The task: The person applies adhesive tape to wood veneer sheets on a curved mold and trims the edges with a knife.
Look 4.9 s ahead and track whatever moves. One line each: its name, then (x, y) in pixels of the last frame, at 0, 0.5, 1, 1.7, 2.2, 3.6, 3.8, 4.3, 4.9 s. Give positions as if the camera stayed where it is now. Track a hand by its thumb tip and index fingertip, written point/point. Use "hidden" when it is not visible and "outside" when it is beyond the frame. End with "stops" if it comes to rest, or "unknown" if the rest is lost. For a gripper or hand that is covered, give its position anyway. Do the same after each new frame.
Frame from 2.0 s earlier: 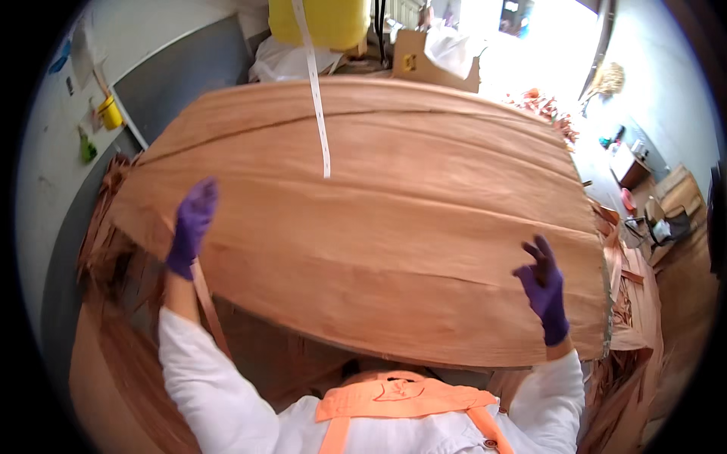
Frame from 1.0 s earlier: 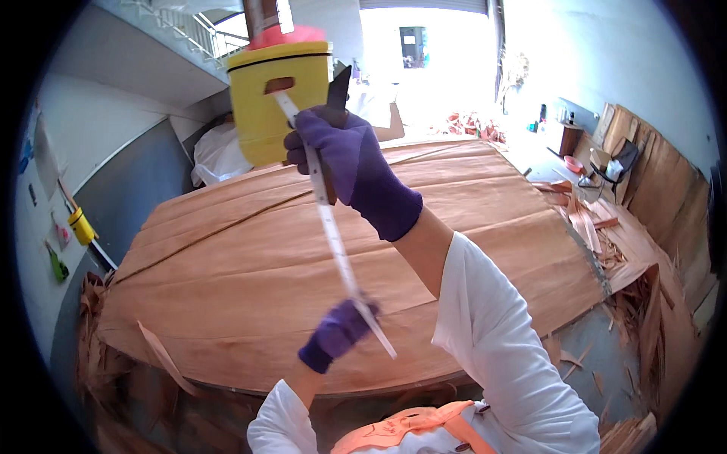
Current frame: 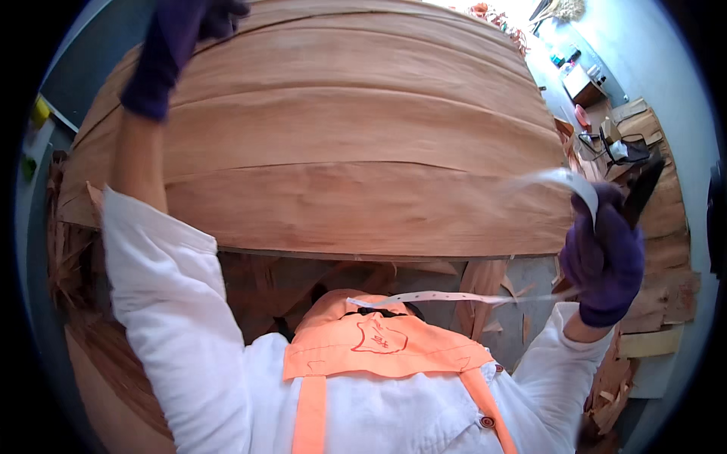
white perforated tape strip: (574, 187) (354, 233) (316, 224) (325, 231) (456, 262) (525, 244) (519, 228) (525, 238) (546, 229)
wooden-handled knife: (636, 202) (366, 193) (329, 195) (354, 201) (488, 227) (545, 214) (538, 197) (534, 209) (568, 196)
left hand: outside (290, 233)/(297, 216) (290, 214)/(296, 200) (286, 202)/(297, 178) (366, 196)/(371, 174) (500, 200)/(508, 193) (510, 198)/(515, 190) (509, 199)/(518, 185) (542, 194)/(546, 188)
right hand: (606, 205)/(576, 199) (343, 189)/(336, 188) (312, 192)/(308, 191) (342, 207)/(342, 217) (477, 220)/(467, 217) (538, 207)/(532, 211) (533, 191)/(528, 193) (529, 207)/(524, 211) (563, 191)/(558, 193)

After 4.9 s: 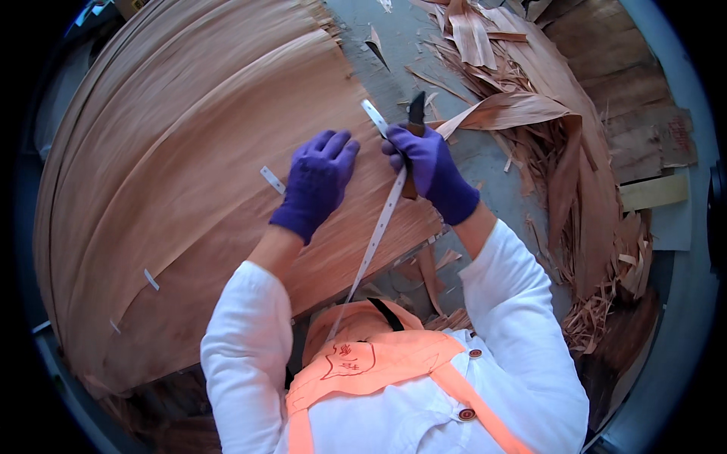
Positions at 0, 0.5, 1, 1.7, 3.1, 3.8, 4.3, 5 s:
white perforated tape strip: (386, 216) (383, 218) (424, 223) (216, 395) (121, 367) (118, 359) (114, 391) (107, 383)
wooden-handled knife: (415, 131) (401, 134) (469, 169) (219, 393) (105, 345) (118, 357) (113, 391) (103, 377)
left hand: (345, 162)/(351, 144) (358, 153)/(373, 126) (356, 141)/(377, 122) (189, 344)/(175, 328) (115, 363)/(103, 356) (119, 358)/(112, 349) (110, 377)/(99, 368) (103, 369)/(96, 364)
right hand: (394, 128)/(389, 133) (380, 138)/(380, 143) (452, 167)/(444, 161) (225, 396)/(210, 394) (107, 353)/(108, 345) (119, 361)/(123, 363) (114, 395)/(115, 388) (100, 379)/(100, 369)

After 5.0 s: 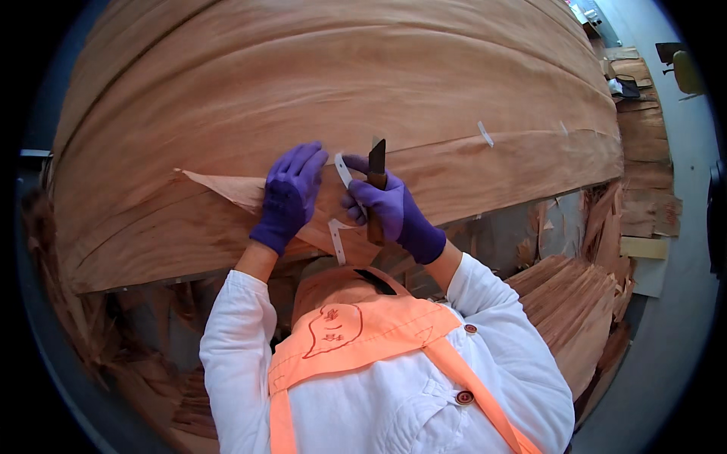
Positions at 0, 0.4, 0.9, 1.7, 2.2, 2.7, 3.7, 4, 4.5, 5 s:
white perforated tape strip: (354, 204) (356, 205) (358, 196) (449, 228) (226, 270) (183, 229) (223, 238) (175, 279) (116, 291) (115, 269)
wooden-handled knife: (376, 182) (368, 172) (378, 184) (473, 222) (237, 249) (190, 212) (235, 229) (179, 274) (116, 280) (117, 260)
narrow veneer offcut: (250, 195) (250, 195) (250, 195) (153, 293) (64, 270) stops
left hand: (317, 176)/(323, 152) (312, 176)/(314, 155) (319, 186)/(340, 163) (150, 296)/(143, 292) (188, 247)/(186, 225) (189, 240)/(185, 223) (183, 229)/(181, 205) (135, 283)/(122, 263) (127, 283)/(116, 262) (116, 275)/(106, 253)
right hand: (356, 182)/(348, 163) (349, 179)/(345, 154) (363, 197)/(361, 191) (460, 228)/(453, 227) (226, 263)/(228, 267) (177, 214)/(180, 219) (225, 242)/(231, 243) (172, 278)/(176, 278) (111, 282)/(116, 279) (111, 259)/(115, 264)

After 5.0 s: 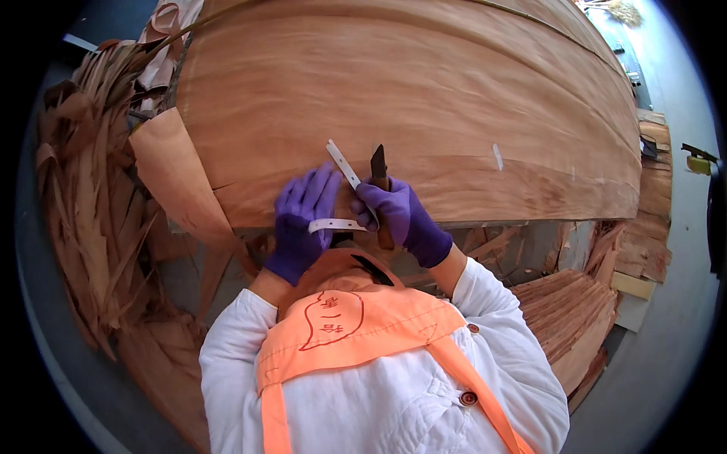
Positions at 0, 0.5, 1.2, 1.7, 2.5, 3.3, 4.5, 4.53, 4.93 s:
white perforated tape strip: (363, 199) (358, 187) (428, 241) (245, 249) (204, 227) (209, 231) (267, 273) (269, 272) (321, 244)
wooden-handled knife: (381, 187) (381, 178) (481, 249) (258, 227) (220, 205) (229, 231) (311, 273) (316, 272) (346, 233)
narrow veneer offcut: (182, 182) (182, 182) (162, 185) (184, 119) stops
left hand: (333, 209)/(334, 172) (330, 193)/(340, 164) (192, 207)/(183, 183) (186, 231)/(191, 210) (194, 213)/(200, 188) (206, 212)/(200, 189) (259, 285)/(262, 276) (260, 283)/(265, 274) (256, 253)/(263, 232)
right hand: (363, 183)/(358, 191) (366, 193)/(364, 196) (436, 264)/(426, 247) (239, 233)/(239, 234) (202, 208)/(199, 208) (212, 234)/(213, 233) (277, 280)/(275, 267) (282, 281)/(279, 267) (325, 230)/(321, 221)

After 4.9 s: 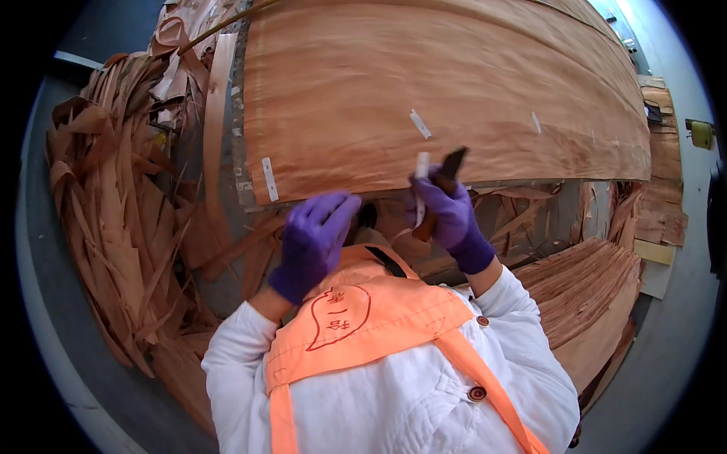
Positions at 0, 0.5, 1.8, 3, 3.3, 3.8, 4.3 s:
white perforated tape strip: (420, 199) (380, 171) (445, 156) (132, 211) (143, 165) (174, 27) outside
wooden-handled knife: (443, 185) (380, 132) (467, 154) (134, 199) (134, 141) outside outside
left hand: (345, 222)/(353, 199) (343, 181)/(351, 159) (351, 176)/(364, 145) (200, 176)/(199, 157) (186, 141)/(188, 127) (202, 22)/(210, 14) outside
right hand: (424, 184)/(416, 179) (367, 148)/(368, 135) (456, 168)/(456, 171) (144, 201)/(133, 176) (138, 156)/(146, 127) outside outside

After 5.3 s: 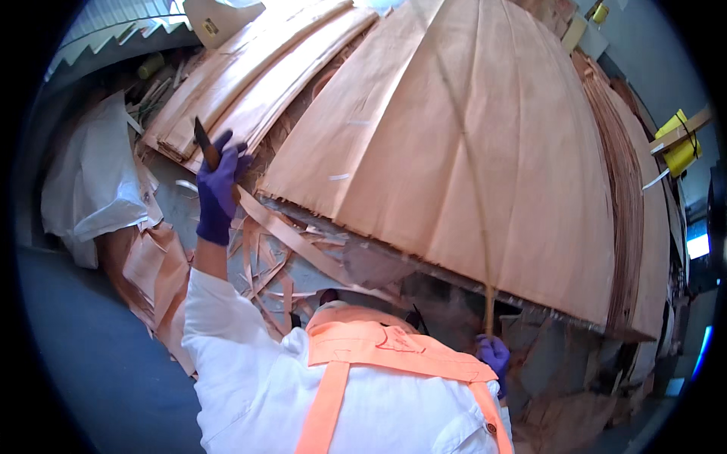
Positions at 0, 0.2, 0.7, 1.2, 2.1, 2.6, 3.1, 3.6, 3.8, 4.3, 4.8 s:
wooden-handled knife: (209, 151) (227, 111) (277, 124) (352, 1) (291, 130) (505, 194) (621, 252) (620, 308) (609, 311) (621, 302) (618, 316)
large wood veneer sheet: (454, 136) (454, 136) (455, 138) (508, 173) (546, 167) (617, 222) (663, 270) (675, 291) (673, 287) (664, 284) (659, 289)
long bamboo stick: (468, 148) (351, 183) (200, 191) (339, 204) (500, 292) (589, 302) (641, 328) (654, 356) (656, 356) (652, 352) (644, 344)
left hand: (233, 150)/(232, 135) (245, 121)/(248, 106) (289, 140)/(289, 133) (372, 44)/(381, 42) (312, 148)/(315, 153) (506, 211)/(503, 215) (617, 266)/(614, 268) (622, 308)/(619, 308) (610, 304)/(610, 306) (624, 301)/(622, 292) (618, 316)/(617, 309)
right hand: (484, 341)/(482, 338) (428, 349)/(430, 343) (390, 362)/(394, 353) (392, 385)/(397, 376) (520, 318)/(504, 314) (627, 311)/(618, 310) (661, 327)/(659, 324) (677, 338)/(678, 335) (676, 336)/(675, 334) (666, 334)/(664, 331) (653, 337)/(653, 332)

